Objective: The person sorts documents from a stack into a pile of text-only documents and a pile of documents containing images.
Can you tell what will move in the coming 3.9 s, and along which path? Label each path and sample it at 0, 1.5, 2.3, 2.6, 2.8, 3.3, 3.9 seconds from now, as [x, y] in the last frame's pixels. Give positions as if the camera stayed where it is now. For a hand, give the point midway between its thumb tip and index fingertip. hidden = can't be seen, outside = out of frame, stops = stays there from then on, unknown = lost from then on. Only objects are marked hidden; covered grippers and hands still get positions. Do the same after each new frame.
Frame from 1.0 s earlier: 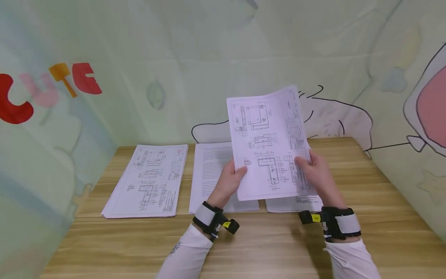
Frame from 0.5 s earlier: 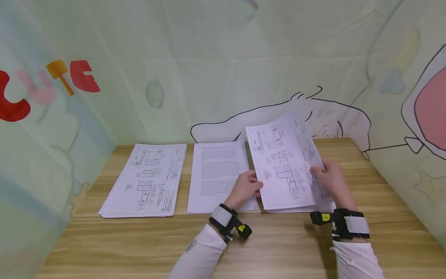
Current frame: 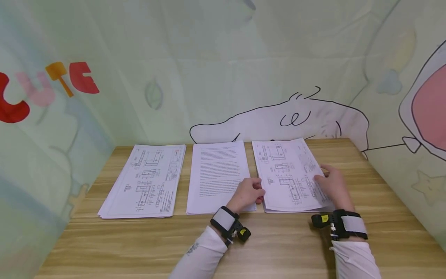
technical drawing sheet: [147, 179] [147, 179] [147, 179] [147, 179] [147, 179] [154, 179] [163, 177]
left hand: [268, 185] [195, 159] [142, 174] [138, 180] [137, 180] [143, 180] [151, 179]
right hand: [322, 170] [257, 161] [201, 172] [190, 178] [186, 178] [186, 178] [195, 179]

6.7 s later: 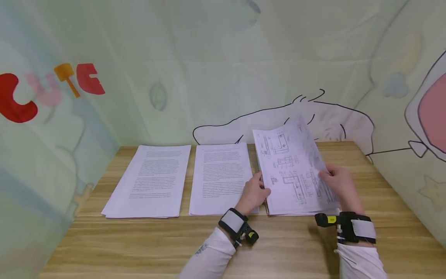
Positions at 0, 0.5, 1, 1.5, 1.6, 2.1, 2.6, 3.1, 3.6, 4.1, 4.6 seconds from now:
technical drawing sheet: [293, 167] [292, 177] stops
left hand: [271, 180] [272, 187] [273, 184] [254, 170] [243, 168] [186, 162] [147, 168] [142, 180] [147, 182] [153, 182] [157, 183]
right hand: [323, 169] [329, 176] [323, 178] [299, 167] [293, 165] [259, 160] [219, 165] [193, 175] [187, 178] [186, 176] [191, 177]

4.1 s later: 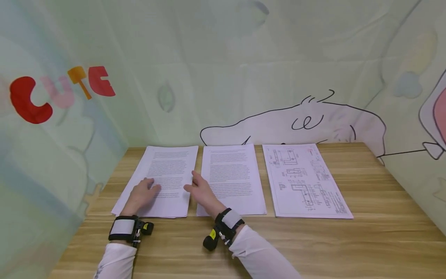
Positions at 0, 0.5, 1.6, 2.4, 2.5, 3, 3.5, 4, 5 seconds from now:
plain text sheet: [165, 180] [167, 180] [188, 166] [227, 147] [232, 150] [233, 169] [232, 177] stops
left hand: [161, 182] [165, 183] [172, 173] [206, 155] [211, 157] [211, 173] [209, 177] [210, 180] [178, 158]
right hand: [194, 177] [199, 178] [215, 172] [255, 156] [260, 157] [262, 173] [263, 178] [260, 179] [231, 162]

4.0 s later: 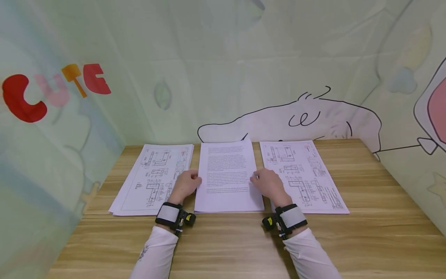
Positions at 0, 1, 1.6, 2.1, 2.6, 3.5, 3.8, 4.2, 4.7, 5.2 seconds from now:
technical drawing sheet: [156, 177] [156, 177] [156, 177] [156, 177] [162, 175] [165, 176] [170, 176] [189, 161] [210, 148] [241, 149]
left hand: [207, 177] [175, 156] [147, 172] [147, 181] [151, 181] [155, 183] [158, 179] [164, 165] [193, 156] [220, 156]
right hand: [257, 176] [228, 159] [194, 170] [192, 174] [196, 175] [193, 176] [198, 177] [217, 166] [239, 154] [270, 154]

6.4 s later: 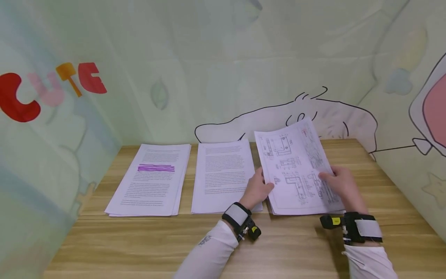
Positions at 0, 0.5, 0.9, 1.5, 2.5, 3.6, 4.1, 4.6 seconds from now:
text sheet with purple highlighting: [153, 177] [153, 177] [153, 177] [153, 177] [153, 177] [153, 177] [159, 177] [173, 175]
left hand: [274, 175] [276, 186] [277, 190] [272, 176] [169, 161] [138, 186] [144, 187] [156, 185]
right hand: [324, 171] [331, 171] [325, 176] [320, 168] [243, 163] [187, 181] [191, 178] [197, 182]

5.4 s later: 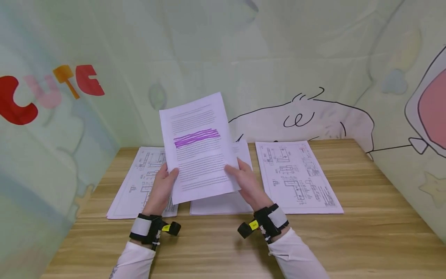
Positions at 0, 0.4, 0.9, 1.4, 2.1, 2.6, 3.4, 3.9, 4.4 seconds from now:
text sheet with purple highlighting: [199, 148] [220, 156] [224, 174] stops
technical drawing sheet: [144, 177] [144, 177] [144, 177] [144, 177] [144, 177] [144, 177] [144, 177] [162, 184] [162, 185]
left hand: [181, 162] [199, 165] [204, 177] [201, 179] [192, 173] [161, 172] [140, 187] [142, 187] [144, 189]
right hand: [230, 161] [245, 166] [252, 177] [255, 183] [246, 168] [215, 170] [182, 184] [189, 177] [193, 177]

